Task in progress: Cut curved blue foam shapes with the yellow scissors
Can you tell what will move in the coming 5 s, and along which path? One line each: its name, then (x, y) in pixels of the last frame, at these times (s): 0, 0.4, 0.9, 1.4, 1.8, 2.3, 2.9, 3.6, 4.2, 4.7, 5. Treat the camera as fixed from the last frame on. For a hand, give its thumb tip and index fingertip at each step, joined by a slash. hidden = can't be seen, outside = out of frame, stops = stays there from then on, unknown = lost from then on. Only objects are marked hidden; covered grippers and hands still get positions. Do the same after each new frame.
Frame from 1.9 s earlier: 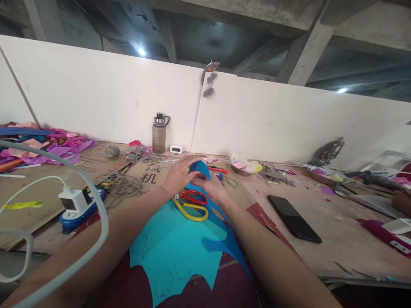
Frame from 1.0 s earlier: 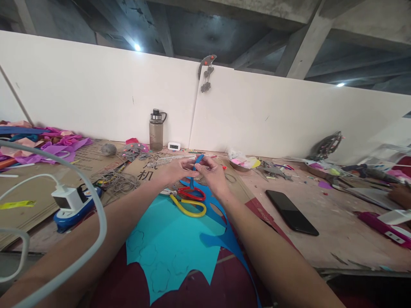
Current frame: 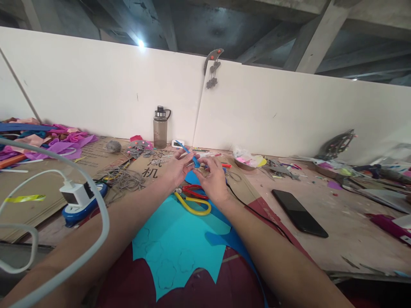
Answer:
left hand: (194, 152)/(191, 149) (198, 155)/(192, 151) (196, 152)/(191, 156) (186, 144)/(194, 148) (189, 150)/(197, 146) (184, 143)/(197, 142) (199, 152)/(197, 152) (195, 149)/(191, 151) (195, 150)/(195, 148) (195, 150)/(196, 143) (195, 150)/(196, 149)
right hand: (197, 170)/(197, 162) (205, 168)/(201, 167) (203, 163)/(204, 166) (200, 162)/(200, 161) (199, 164)/(201, 164) (198, 163)/(199, 160) (201, 164)/(203, 164) (199, 163)/(202, 160) (208, 163)/(203, 164) (208, 165)/(203, 163) (206, 169)/(201, 166)

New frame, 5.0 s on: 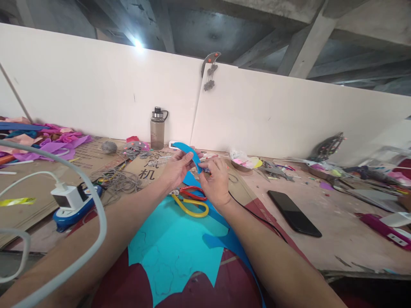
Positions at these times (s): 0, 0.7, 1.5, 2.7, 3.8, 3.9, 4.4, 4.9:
blue crescent cutout: (191, 155) (192, 162) (195, 172) (199, 162) (194, 166) stops
left hand: (193, 152)/(194, 150) (190, 159)/(192, 158) (193, 169)/(202, 168) (202, 171)/(200, 160) (192, 156)/(198, 164) (191, 155)/(200, 166) (190, 156)/(200, 163) (192, 158)/(199, 161)
right hand: (204, 170)/(199, 168) (203, 159)/(199, 159) (200, 163)/(202, 166) (197, 165)/(199, 155) (199, 165)/(204, 160) (199, 165)/(203, 162) (201, 161)/(210, 148) (187, 176)/(198, 147)

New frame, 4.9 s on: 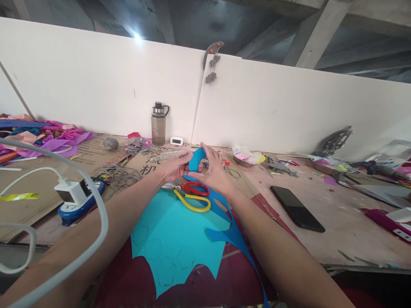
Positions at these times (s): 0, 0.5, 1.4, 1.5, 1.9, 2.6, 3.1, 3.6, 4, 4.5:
blue crescent cutout: (196, 159) (198, 160) (194, 157) (192, 153) (186, 150) (203, 161) (196, 161) (191, 164) (190, 165) (187, 167)
left hand: (193, 153)/(200, 156) (195, 158)/(200, 154) (192, 155)/(193, 154) (190, 151)/(191, 150) (189, 151)/(186, 147) (196, 176)/(201, 168) (195, 166)/(195, 164) (190, 164)/(187, 172) (188, 162)/(187, 168) (189, 160)/(184, 170)
right hand: (189, 172)/(199, 142) (189, 172)/(199, 144) (207, 157)/(207, 155) (201, 160)/(202, 157) (196, 166)/(195, 163) (199, 160)/(200, 164) (201, 157)/(200, 160) (196, 161)/(197, 161) (196, 162)/(198, 165) (194, 164)/(197, 169)

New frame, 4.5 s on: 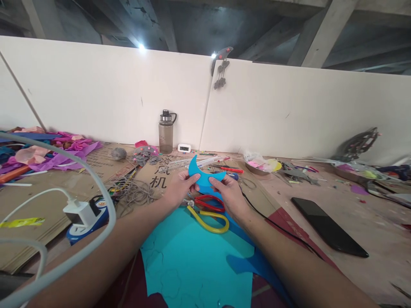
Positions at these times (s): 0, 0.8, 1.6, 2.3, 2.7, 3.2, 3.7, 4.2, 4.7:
blue crescent cutout: (202, 180) (199, 178) (200, 175) (198, 171) (199, 169) (209, 180) (203, 175) stops
left hand: (204, 173)/(199, 183) (199, 169)/(195, 176) (197, 166)/(201, 171) (195, 167)/(198, 170) (199, 170)/(204, 166) (208, 190)/(210, 174) (200, 169)/(200, 171) (196, 165)/(201, 166) (191, 162)/(201, 158)

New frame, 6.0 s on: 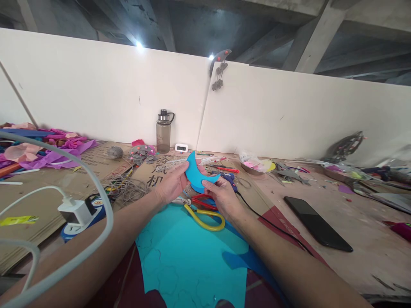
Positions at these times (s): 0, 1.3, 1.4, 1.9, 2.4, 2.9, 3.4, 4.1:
blue crescent cutout: (196, 178) (195, 175) (196, 172) (185, 163) (206, 181) (201, 177) (199, 178) (198, 174)
left hand: (190, 161)/(200, 162) (194, 169)/(200, 165) (195, 176)/(202, 165) (189, 164)/(191, 162) (200, 190)/(208, 176) (201, 171)/(199, 172) (197, 171)/(199, 168) (200, 173)/(195, 178)
right hand: (202, 180)/(206, 183) (202, 181)/(205, 184) (203, 180)/(205, 183) (205, 176)/(204, 179) (201, 182)/(205, 187) (205, 178)/(210, 185) (203, 179)/(208, 186) (204, 180)/(212, 162)

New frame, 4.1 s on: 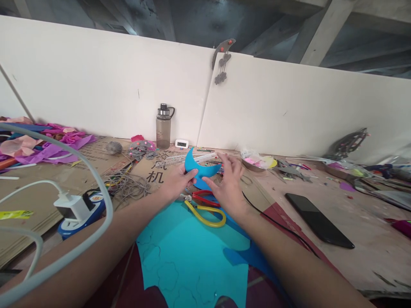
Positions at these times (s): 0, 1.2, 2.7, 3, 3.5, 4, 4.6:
left hand: (200, 169)/(195, 174) (196, 169)/(202, 168) (188, 159)/(195, 161) (193, 164)/(205, 169) (198, 162)/(209, 177) (197, 165)/(195, 171) (201, 169)/(197, 174)
right hand: (205, 176)/(213, 157) (199, 180)/(203, 168) (217, 166)/(214, 165) (211, 170)/(212, 155) (215, 167)/(210, 167) (209, 171)/(217, 183) (201, 179)/(203, 165)

